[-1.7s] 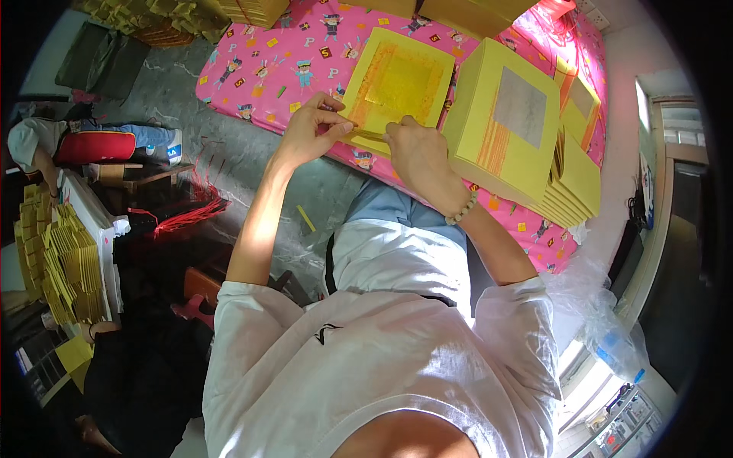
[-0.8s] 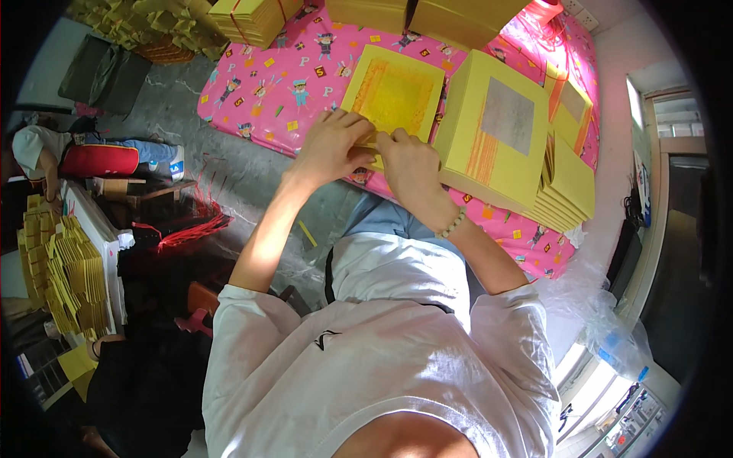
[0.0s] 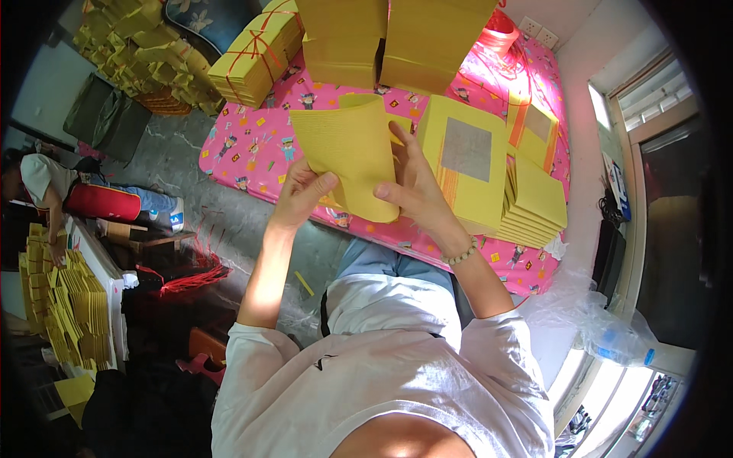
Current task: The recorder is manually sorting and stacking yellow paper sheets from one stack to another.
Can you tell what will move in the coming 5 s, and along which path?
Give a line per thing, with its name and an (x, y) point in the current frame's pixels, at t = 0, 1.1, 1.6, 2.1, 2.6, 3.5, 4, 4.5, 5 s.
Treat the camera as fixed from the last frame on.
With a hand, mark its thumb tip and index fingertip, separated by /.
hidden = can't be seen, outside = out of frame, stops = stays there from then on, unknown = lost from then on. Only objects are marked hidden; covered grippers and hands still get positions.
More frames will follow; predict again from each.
folded bunch of yellow paper sheets: (350, 155) (466, 133) (461, 143) (464, 147) (472, 159) (457, 158) stops
left hand: (332, 178)/(341, 158) (456, 133)/(452, 101) (458, 129)/(459, 122) (456, 136)/(455, 121) (455, 162)/(452, 139) (452, 138)/(450, 125) (449, 134)/(449, 131) (448, 135)/(448, 133) (446, 138)/(446, 125)
right hand: (371, 190)/(392, 124) (472, 141)/(478, 122) (476, 137)/(470, 125) (474, 150)/(472, 132) (471, 175)/(479, 152) (471, 148)/(464, 139) (474, 144)/(465, 136) (472, 144)/(462, 137) (477, 140)/(465, 134)

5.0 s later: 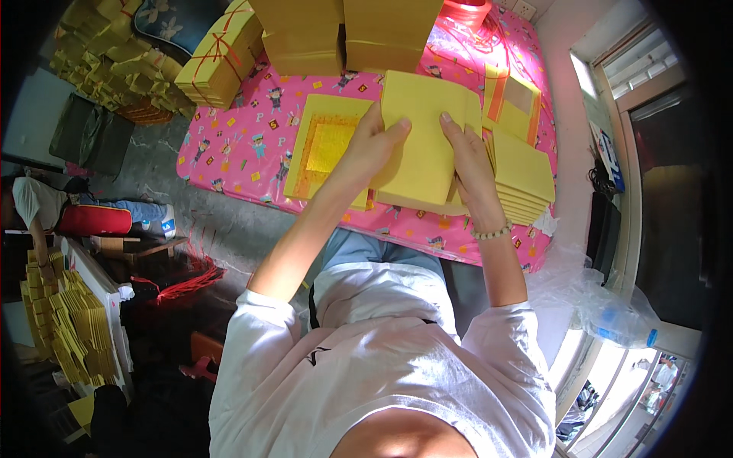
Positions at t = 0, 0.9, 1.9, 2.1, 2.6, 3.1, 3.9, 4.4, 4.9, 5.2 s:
folded bunch of yellow paper sheets: (421, 137) (412, 165) (387, 182) (384, 184) (353, 179) (325, 168) (259, 206) (242, 148) (252, 154) (251, 156)
left hand: (410, 118)/(411, 104) (391, 150)/(388, 122) (365, 163)/(364, 136) unknown
right hand: (445, 116)/(433, 112) (442, 126)/(433, 121) (406, 180)/(400, 176) (403, 177)/(395, 175) (381, 195)/(378, 194) (374, 212)/(377, 215) (344, 219)/(348, 192) (342, 212)/(340, 177) (349, 202)/(340, 179) (349, 203)/(341, 179)

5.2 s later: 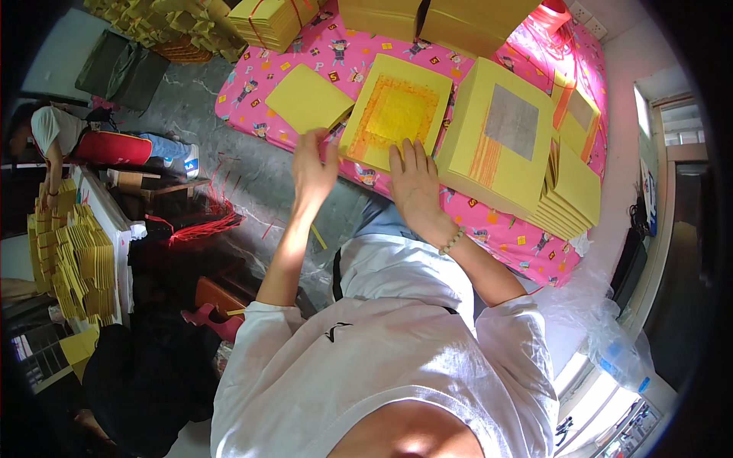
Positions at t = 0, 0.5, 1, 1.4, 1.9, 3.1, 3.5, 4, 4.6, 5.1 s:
stack of yellow sheets with gold foil: (399, 114) (403, 115) (404, 103) (501, 76) (508, 136) (493, 140) stops
left hand: (337, 141)/(323, 131) (360, 142)/(340, 134) (349, 119)/(335, 107) (446, 71)/(435, 36) (460, 150)/(460, 140) (448, 169)/(447, 164) (446, 168)/(445, 163) (445, 170)/(444, 163) (452, 182)/(449, 167) (461, 180)/(456, 161)
right hand: (400, 174)/(397, 148) (396, 177)/(398, 147) (394, 170)/(394, 134) (512, 145)/(516, 97) (500, 204)/(510, 169) (506, 186)/(505, 181) (506, 186)/(506, 182) (498, 202)/(507, 185) (503, 196)/(511, 184) (513, 192)/(518, 183)

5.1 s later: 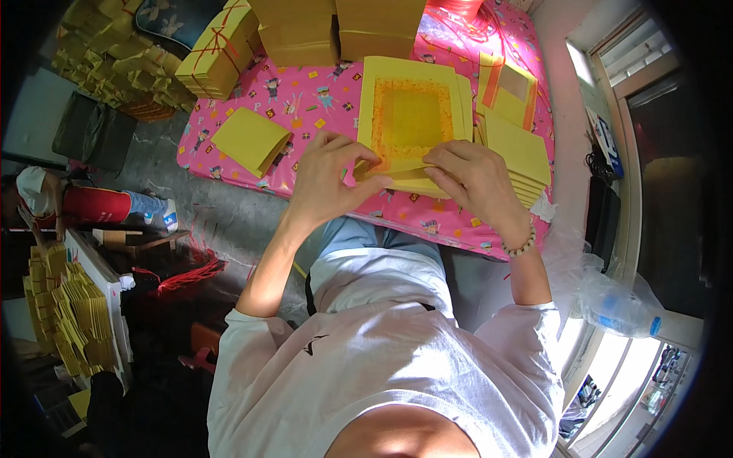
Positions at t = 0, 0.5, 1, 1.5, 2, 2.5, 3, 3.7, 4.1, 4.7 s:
folded bunch of yellow paper sheets: (410, 118) (416, 90) (407, 105) (436, 117) (442, 98) (444, 107) (443, 106) (444, 113) (444, 118) (433, 133)
left hand: (381, 176)/(372, 160) (375, 122)/(387, 105) (357, 121)/(350, 94) (421, 127)/(418, 83) (415, 106)/(407, 73) (419, 116)/(418, 86) (426, 95)/(428, 75) (427, 93)/(431, 86) (424, 105)/(425, 88) (412, 117)/(411, 93)
right hand: (435, 173)/(438, 163) (452, 123)/(481, 78) (466, 97)/(479, 74) (462, 85)/(418, 62) (509, 93)/(463, 75) (443, 121)/(453, 90) (450, 96)/(452, 85) (453, 98)/(452, 89) (448, 118)/(457, 95) (456, 115)/(448, 108)

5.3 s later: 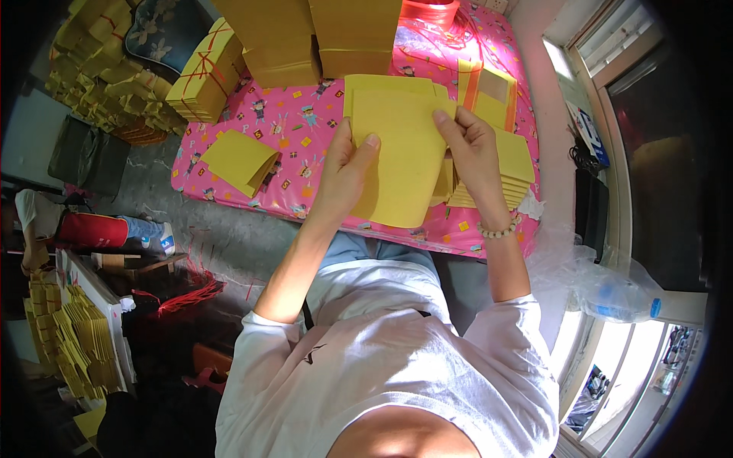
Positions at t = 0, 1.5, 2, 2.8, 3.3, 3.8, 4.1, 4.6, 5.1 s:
folded bunch of yellow paper sheets: (397, 156) (375, 137) (383, 129) (375, 153) (368, 171) (345, 152) (316, 149) (234, 146) (244, 160)
stack of yellow sheets with gold foil: (387, 85) (387, 85) (387, 85) (387, 85) (387, 85) (387, 85) (387, 85) (387, 85) (383, 132)
left hand: (377, 135)/(377, 108) (353, 113)/(362, 103) (361, 111)/(364, 97) (352, 139)/(353, 117) (346, 153)/(349, 133) (321, 133)/(325, 116) (299, 138)/(300, 122) (217, 153)/(221, 145) (230, 165)/(231, 161)
right hand: (435, 117)/(425, 119) (404, 169)/(403, 174) (411, 166)/(406, 165) (415, 140)/(413, 151) (410, 116)/(408, 131) (385, 160)/(388, 172) (372, 174)/(376, 179) (363, 152)/(358, 147) (419, 154)/(415, 146)

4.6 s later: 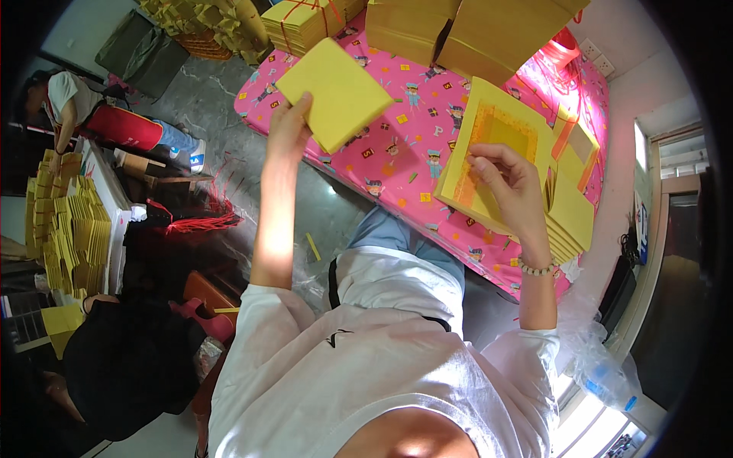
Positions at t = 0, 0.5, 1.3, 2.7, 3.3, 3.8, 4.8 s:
folded bunch of yellow paper sheets: (334, 94) (326, 110) (324, 110) (331, 114) (324, 115) (343, 113) (343, 113)
left hand: (308, 93)/(313, 85) (307, 109)/(308, 105) (307, 107)/(306, 105) (322, 92)/(298, 86) (314, 90)/(292, 85) (432, 167)/(431, 147) (453, 190)/(447, 183)
right hand: (477, 162)/(471, 154) (515, 185)/(514, 176) (512, 190)/(511, 181) (336, 171)/(362, 130) (347, 186)/(358, 149) (490, 225)/(500, 205) (499, 212)/(499, 208)

